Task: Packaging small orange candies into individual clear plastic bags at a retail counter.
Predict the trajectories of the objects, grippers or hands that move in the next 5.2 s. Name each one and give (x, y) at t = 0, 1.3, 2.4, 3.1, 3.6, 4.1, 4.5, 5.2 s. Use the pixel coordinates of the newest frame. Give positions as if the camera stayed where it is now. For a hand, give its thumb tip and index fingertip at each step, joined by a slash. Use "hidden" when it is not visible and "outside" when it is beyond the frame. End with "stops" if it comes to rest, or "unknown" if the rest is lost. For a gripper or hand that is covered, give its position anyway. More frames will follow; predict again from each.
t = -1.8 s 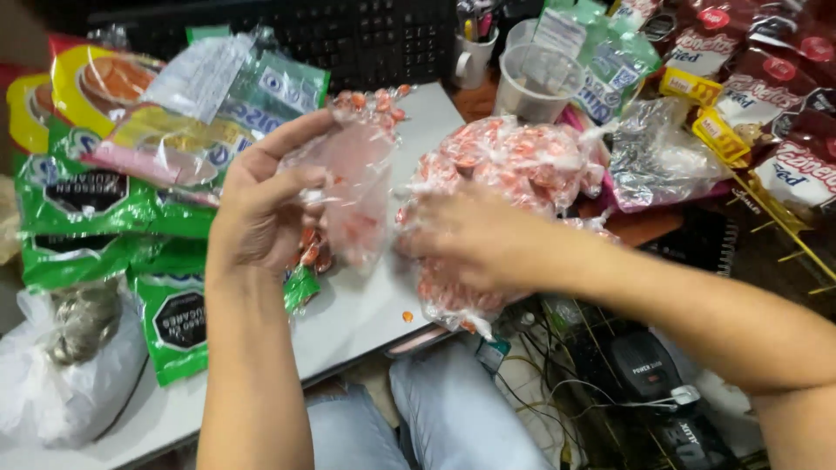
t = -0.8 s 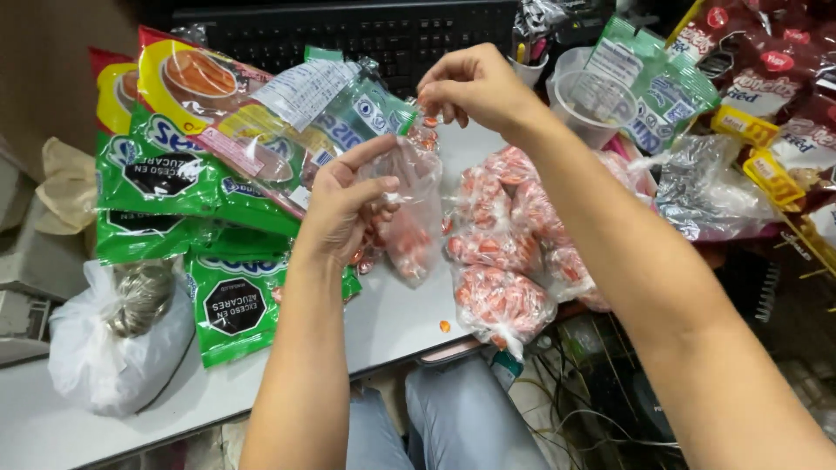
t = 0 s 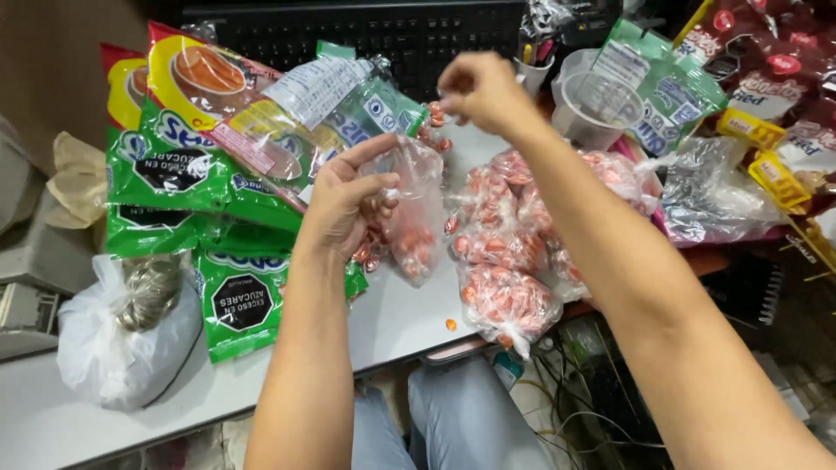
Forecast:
small clear plastic candy bag: (411, 215) (414, 226) (373, 347) (389, 286) (500, 380) (492, 404) (487, 376) (459, 398)
left hand: (404, 184)/(397, 137) (399, 177)/(398, 147) (394, 334)/(439, 310) (456, 320)/(439, 312) (488, 377)/(508, 373) (466, 374)/(494, 362) (470, 376)/(463, 382) (488, 408)/(469, 377)
right hand: (439, 110)/(439, 95) (439, 209)/(433, 195) (435, 386)/(438, 412) (464, 348)/(460, 345) (518, 346)/(503, 349) (492, 362)/(524, 358) (479, 380)/(506, 381) (486, 390)/(481, 394)

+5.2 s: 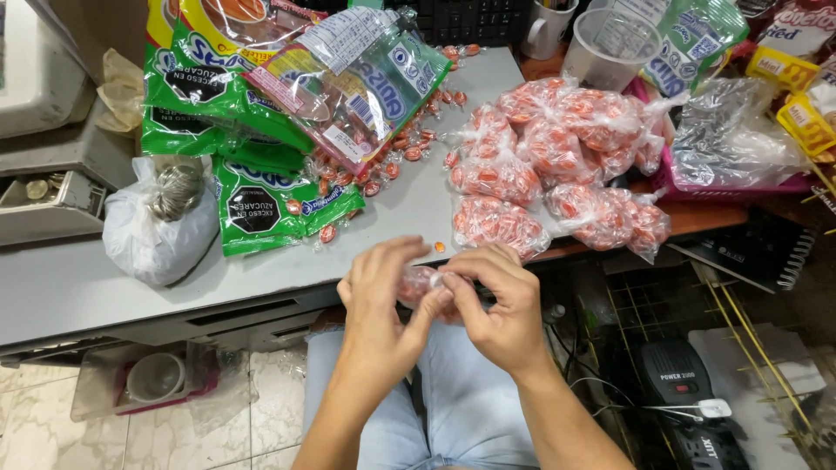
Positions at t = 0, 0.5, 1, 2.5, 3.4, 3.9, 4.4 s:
small clear plastic candy bag: (428, 290) (462, 284) (519, 140) (510, 132) stops
small clear plastic candy bag: hidden hidden hidden hidden (714, 165) (577, 250) (513, 271)
empty green and pink candy wrappers: (353, 84) (353, 84) (353, 84) (222, 33) (268, 104) stops
left hand: (449, 292)/(437, 268) (458, 295)/(456, 273) (409, 189)/(394, 175) (322, 76)/(272, 62) (660, 239)/(665, 152) (556, 251)/(559, 205) (512, 298)/(484, 211)
right hand: (447, 274)/(442, 277) (464, 304)/(453, 255) (505, 160)/(509, 129) (449, 185)/(463, 134) (682, 220)/(692, 213) (578, 263)/(613, 230) (509, 290)/(545, 247)

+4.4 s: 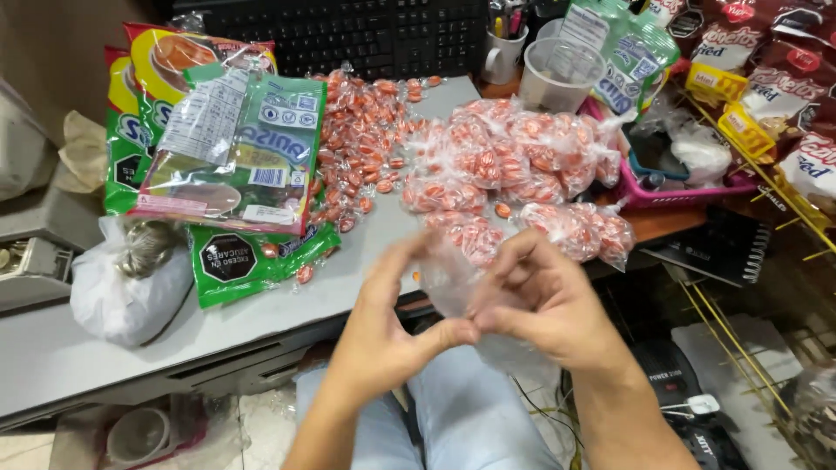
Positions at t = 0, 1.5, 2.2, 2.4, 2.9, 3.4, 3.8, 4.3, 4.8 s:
small clear plastic candy bag: (477, 300) (402, 236) (374, 154) (373, 156) (376, 151) (378, 158) (380, 174) (369, 166) (366, 162)
left hand: (477, 328)/(444, 244) (342, 262)/(362, 241) (346, 123)/(364, 101) (356, 131)/(362, 107) (378, 134)/(356, 85) (379, 144)/(377, 91) (381, 152)/(376, 114) (369, 135)/(350, 89) (368, 128)/(340, 81)
right hand: (475, 319)/(505, 274) (428, 195)/(432, 175) (408, 118)/(405, 104) (391, 80)/(396, 60) (370, 110)/(360, 96) (407, 105)/(410, 80) (419, 92)/(408, 95) (352, 94)/(337, 99) (361, 110)/(329, 81)

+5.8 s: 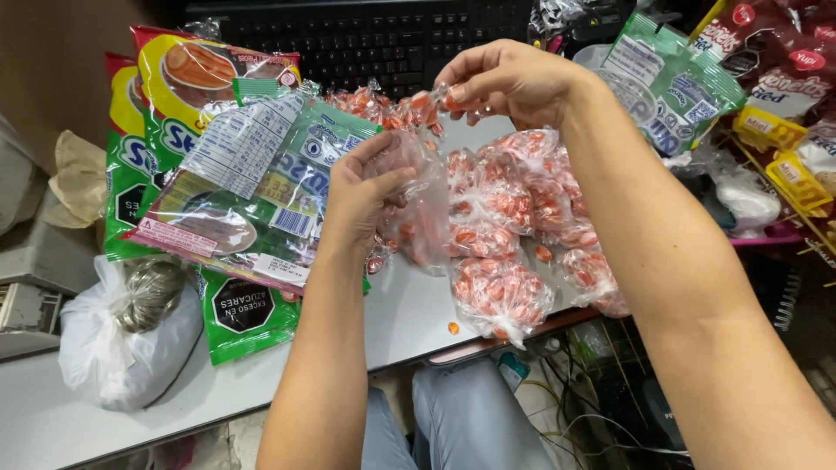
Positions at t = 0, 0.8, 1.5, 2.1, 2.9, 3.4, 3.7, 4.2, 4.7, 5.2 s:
small clear plastic candy bag: (418, 209) (419, 208) (420, 210) (418, 200) (438, 217) (425, 216) (422, 216) (423, 214) (435, 226) (422, 211)
empty green and pink candy wrappers: (255, 185) (255, 185) (255, 185) (255, 185) (255, 185) (255, 185) (255, 185) (255, 185) (262, 193) (282, 106)
wrapped orange candies: (451, 101) (435, 140) (415, 150) hidden hidden hidden hidden hidden hidden hidden
left hand: (417, 177)/(395, 133) (424, 181)/(403, 126) (424, 177)/(394, 119) (417, 169)/(381, 110) (442, 206)/(444, 141) (423, 179)/(410, 141) (429, 181)/(412, 126) (426, 177)/(408, 121) (447, 211)/(450, 175) (412, 174)/(410, 132)
right hand: (451, 104)/(439, 95) (435, 136)/(417, 132) (412, 151)/(396, 128) (417, 149)/(376, 115) (416, 117)/(413, 119) (426, 108)/(424, 106) (402, 131)/(393, 129) (410, 145)/(394, 121) (323, 121)/(309, 75) (422, 141)/(423, 111)

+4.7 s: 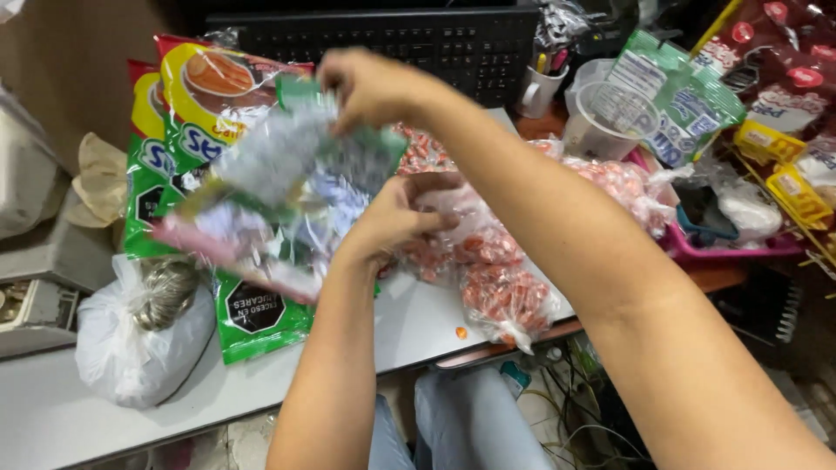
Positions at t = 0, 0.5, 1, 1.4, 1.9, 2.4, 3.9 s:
small clear plastic candy bag: (444, 232) (432, 217) (436, 210) (430, 216) (425, 212) stops
empty green and pink candy wrappers: (281, 196) (310, 116) stops
left hand: (456, 218)/(459, 182) (424, 181)/(422, 140) (431, 179)/(422, 139) (428, 181)/(415, 138) (428, 180)/(408, 128) stops
right hand: (336, 128)/(324, 83) (430, 149)/(431, 119) (460, 125)/(460, 109) (456, 84)/(454, 60) (411, 109)/(397, 70) (432, 151)/(430, 149) (435, 132)/(431, 106)

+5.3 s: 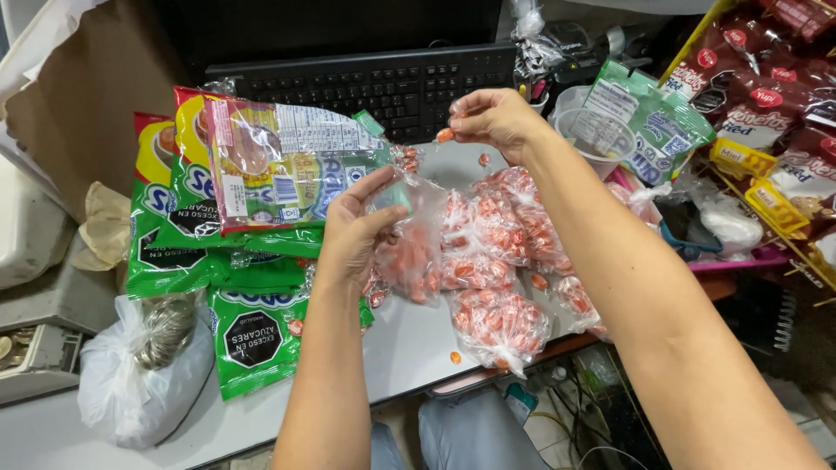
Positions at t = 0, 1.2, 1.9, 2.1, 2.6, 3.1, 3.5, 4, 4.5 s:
small clear plastic candy bag: (410, 242) (405, 245) (404, 241) (403, 246) (405, 243) (406, 245) (405, 250) (443, 263) (437, 358)
wrapped orange candies: hidden hidden hidden (448, 141) (426, 151) (418, 157) hidden hidden hidden
left hand: (408, 213)/(390, 172) (407, 210)/(387, 170) (403, 211)/(386, 170) (404, 214)/(390, 170) (408, 214)/(389, 168) (411, 215)/(393, 167) (400, 207)/(384, 168) (395, 213)/(410, 188) (421, 347)/(452, 352)
right hand: (449, 127)/(452, 110) (407, 171)/(403, 154) (423, 171)/(418, 172) (450, 151)/(442, 151) (421, 166)/(412, 170) (415, 175)/(403, 183) (424, 216)/(393, 205) (431, 239)/(418, 212) outside

